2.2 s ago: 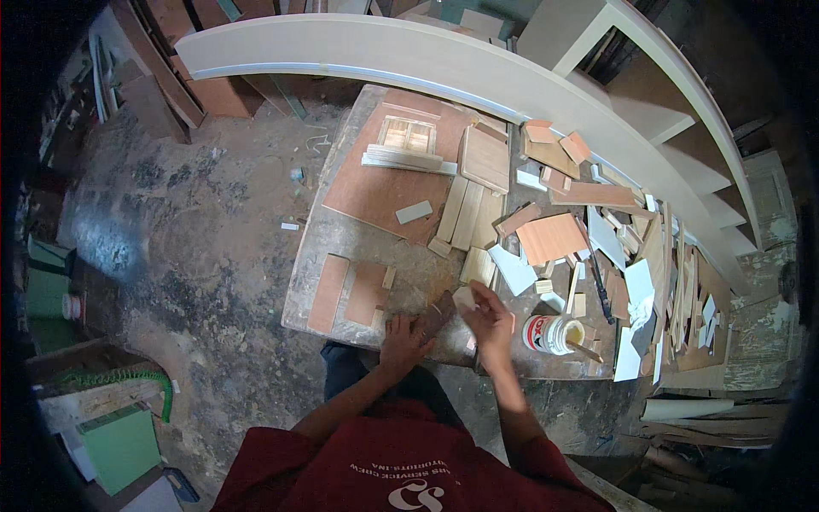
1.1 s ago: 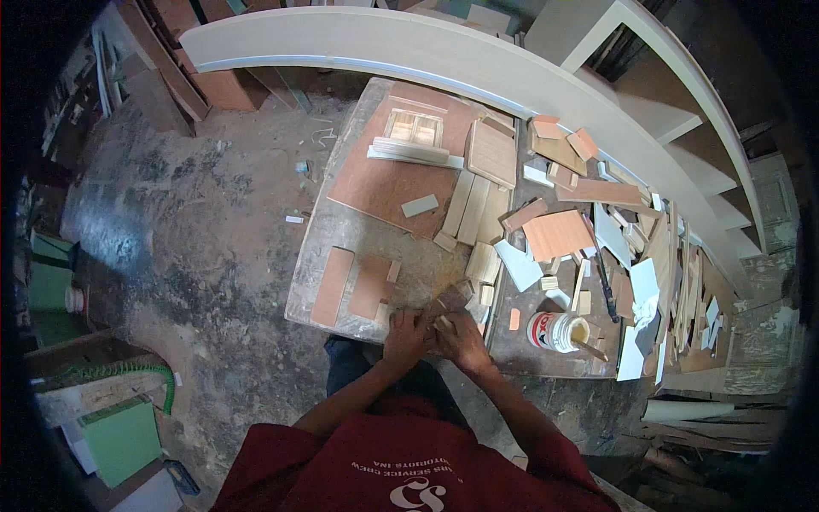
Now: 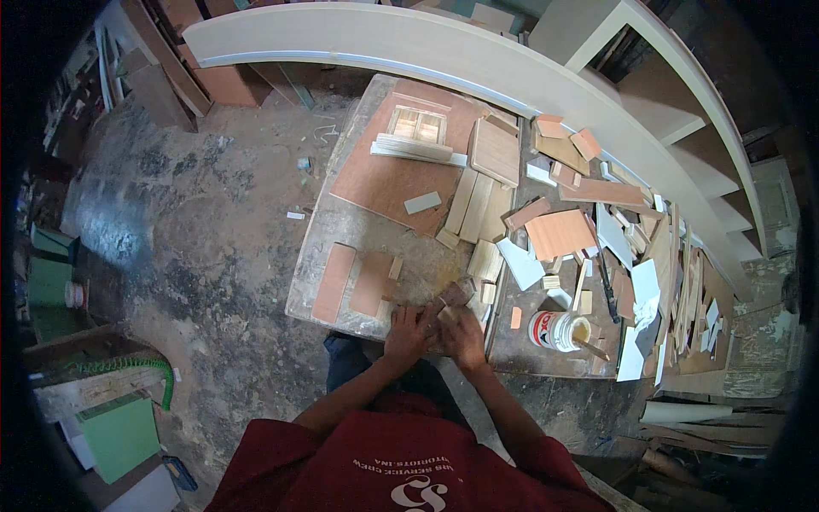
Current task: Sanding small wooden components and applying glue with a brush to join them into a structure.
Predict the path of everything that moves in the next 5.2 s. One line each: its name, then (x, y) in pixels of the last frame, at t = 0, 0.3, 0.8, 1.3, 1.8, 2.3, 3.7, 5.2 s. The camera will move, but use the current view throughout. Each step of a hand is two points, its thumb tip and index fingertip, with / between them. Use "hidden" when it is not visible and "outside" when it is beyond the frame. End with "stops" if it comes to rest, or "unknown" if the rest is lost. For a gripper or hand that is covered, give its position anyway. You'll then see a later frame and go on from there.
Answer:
small pale wooden block: (447, 314) (442, 318) (444, 316) (445, 316) (460, 312) (460, 308) (450, 307) (479, 337)
left hand: (436, 336)/(430, 305) (437, 336)/(431, 305) (435, 335)/(431, 304) (436, 336)/(431, 305) (435, 335)/(430, 303) (436, 336)/(430, 305) (436, 335)/(432, 304) (474, 348)/(480, 329)
right hand: (453, 322)/(453, 305) (445, 325)/(444, 311) (447, 325)/(445, 313) (450, 319)/(452, 313) (456, 321)/(459, 297) (455, 318)/(458, 307) (455, 313)/(455, 292) (487, 354)/(498, 337)

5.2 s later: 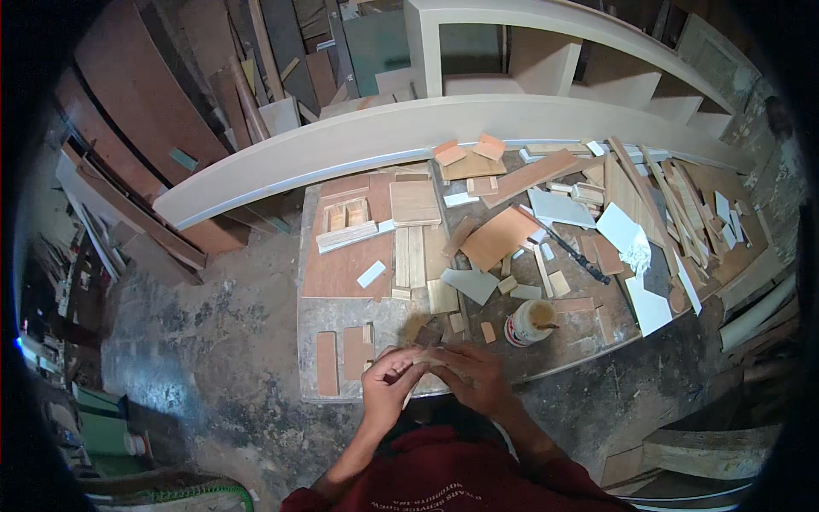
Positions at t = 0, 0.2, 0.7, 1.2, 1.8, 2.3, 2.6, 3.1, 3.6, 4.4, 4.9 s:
small pale wooden block: (424, 358) (427, 376) (317, 389) (334, 392) (322, 379) (319, 364) (298, 352) (302, 347) (288, 341) (218, 302) (219, 300)
long wooden glue brush: (549, 325) (549, 325) (551, 320) (555, 316) (565, 313) (578, 315) (594, 326) (637, 356) (391, 315) (249, 358) (248, 353)
left hand: (427, 370)/(423, 352) (411, 380)/(413, 372) (303, 391)/(303, 387) (319, 388)/(318, 371) (312, 382)/(313, 370) (310, 367)/(312, 355) (291, 355)/(296, 343) (291, 349)/(300, 339) (282, 346)/(286, 329) (226, 321)/(211, 299) (227, 318)/(212, 297)
right hand: (438, 371)/(436, 353) (478, 375)/(479, 366) (541, 321)/(552, 309) (553, 313)/(556, 312) (563, 312)/(566, 315) (591, 314)/(594, 311) (626, 334)/(632, 327) (652, 405)/(644, 395) (444, 346)/(439, 337) (272, 482)/(256, 478) (267, 483)/(251, 478)

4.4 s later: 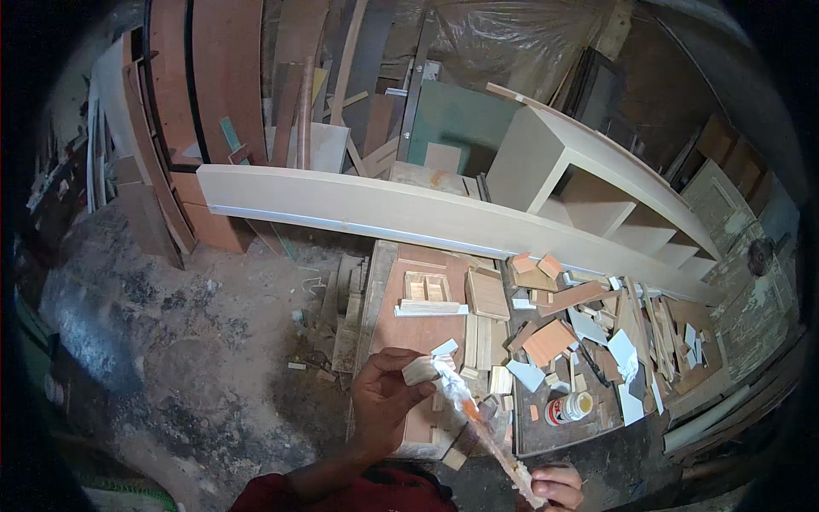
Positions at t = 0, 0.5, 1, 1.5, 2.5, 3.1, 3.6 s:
small pale wooden block: (421, 370) (419, 368) (414, 375) (414, 392) (418, 399) stops
long wooden glue brush: (484, 429) (496, 424) (517, 411) (508, 399) (496, 405) (490, 408) (498, 407)
left hand: (431, 391)/(409, 364) (430, 388)/(407, 362) (424, 394)/(401, 370) (413, 412)/(395, 384) (423, 414)/(410, 387) (415, 412)/(404, 386) (411, 412)/(400, 387)
right hand: outside outside (585, 445)/(585, 437) (555, 403)/(547, 400) (550, 408)/(544, 407) stops

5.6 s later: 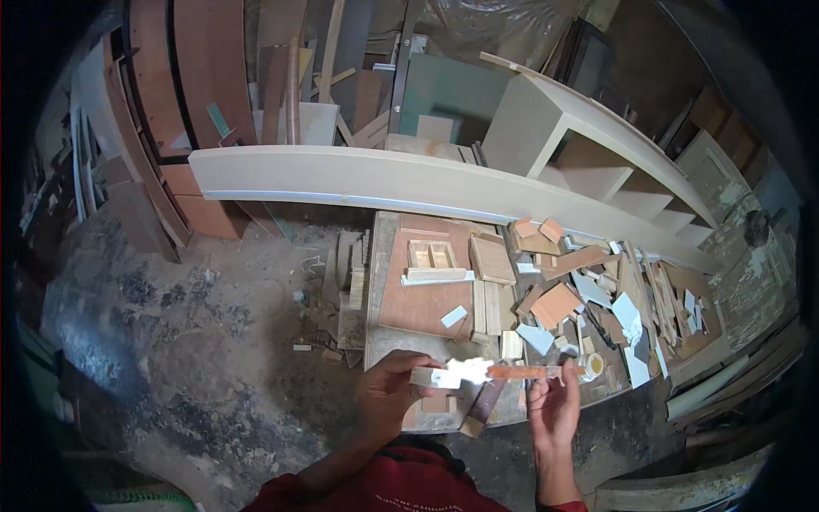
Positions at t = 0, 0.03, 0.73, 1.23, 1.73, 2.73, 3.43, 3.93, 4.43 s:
long wooden glue brush: (512, 371) (517, 366) (521, 365) (521, 370) (530, 360) (530, 366) (518, 382) (523, 382) (520, 371)
left hand: (433, 393)/(424, 362) (431, 391)/(425, 359) (423, 370)/(443, 354) (424, 363)/(444, 350) (425, 360)/(448, 350) (426, 363)/(449, 366) (423, 368)/(441, 362) (421, 365)/(442, 356) (421, 364)/(440, 352)
right hand: (571, 367)/(564, 366) (574, 367)/(568, 365) (583, 358)/(575, 355) (588, 358)/(580, 355) (597, 360)/(589, 354) (596, 367)/(588, 360) (592, 373)/(584, 363) (594, 373)/(587, 363) (589, 369)/(580, 361)

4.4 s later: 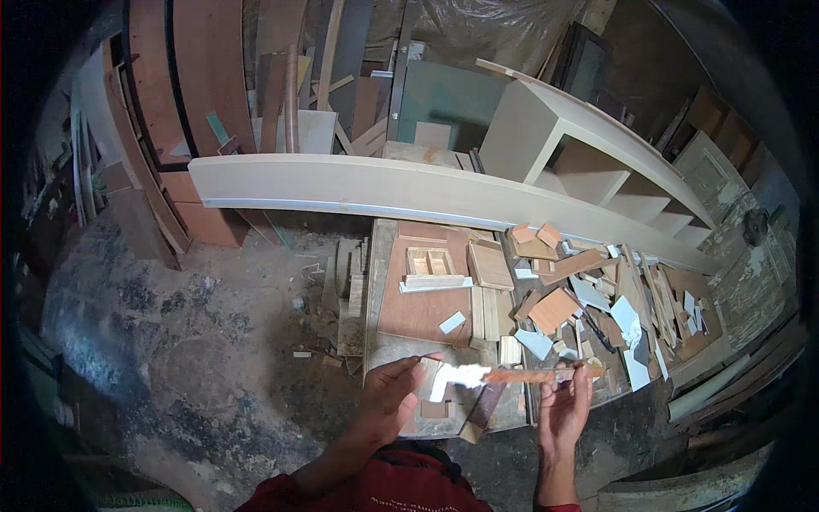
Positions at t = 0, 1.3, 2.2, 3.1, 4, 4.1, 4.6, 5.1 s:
small pale wooden block: (433, 380) (433, 388) (441, 394) (521, 397) (559, 386) (553, 390) (523, 394) (484, 397)
long wooden glue brush: (517, 376) (526, 367) (534, 384) (587, 392) (647, 383) (647, 384) (626, 373) (612, 370)
left hand: (417, 371)/(436, 359) (413, 370)/(437, 367) (424, 378)/(449, 374) (512, 385)/(524, 379) (556, 387)/(551, 373) (548, 390)/(544, 376) (521, 392)/(514, 379) (475, 400)/(466, 386)
right hand: (585, 373)/(577, 365) (588, 372)/(582, 363) (599, 382)/(592, 373) (636, 385)/(631, 377) (672, 396)/(671, 392) (669, 393)/(668, 390) (633, 374)/(637, 371) (602, 391)/(608, 376)

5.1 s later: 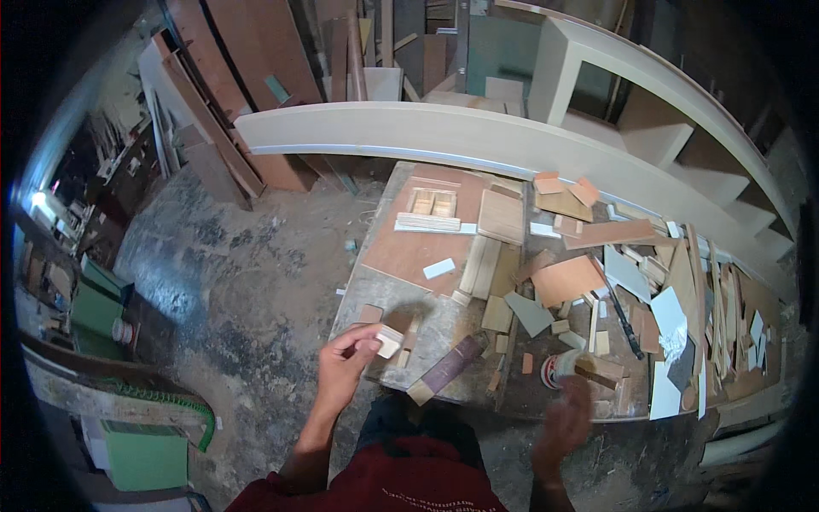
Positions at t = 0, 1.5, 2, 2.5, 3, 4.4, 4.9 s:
small pale wooden block: (388, 340) (395, 374) (439, 345) (430, 344) stops
small plywood panel with attached blocks: (399, 335) (405, 341) (417, 328) stops
left hand: (370, 339)/(371, 321) (408, 329)/(409, 314) (399, 326)/(395, 318) (412, 349)/(419, 339) stops
right hand: (553, 398)/(573, 380) (395, 378)/(399, 373) (433, 352)/(442, 345) (435, 353)/(438, 336) (438, 359)/(443, 342) (439, 362)/(438, 349) (434, 352)/(438, 348)

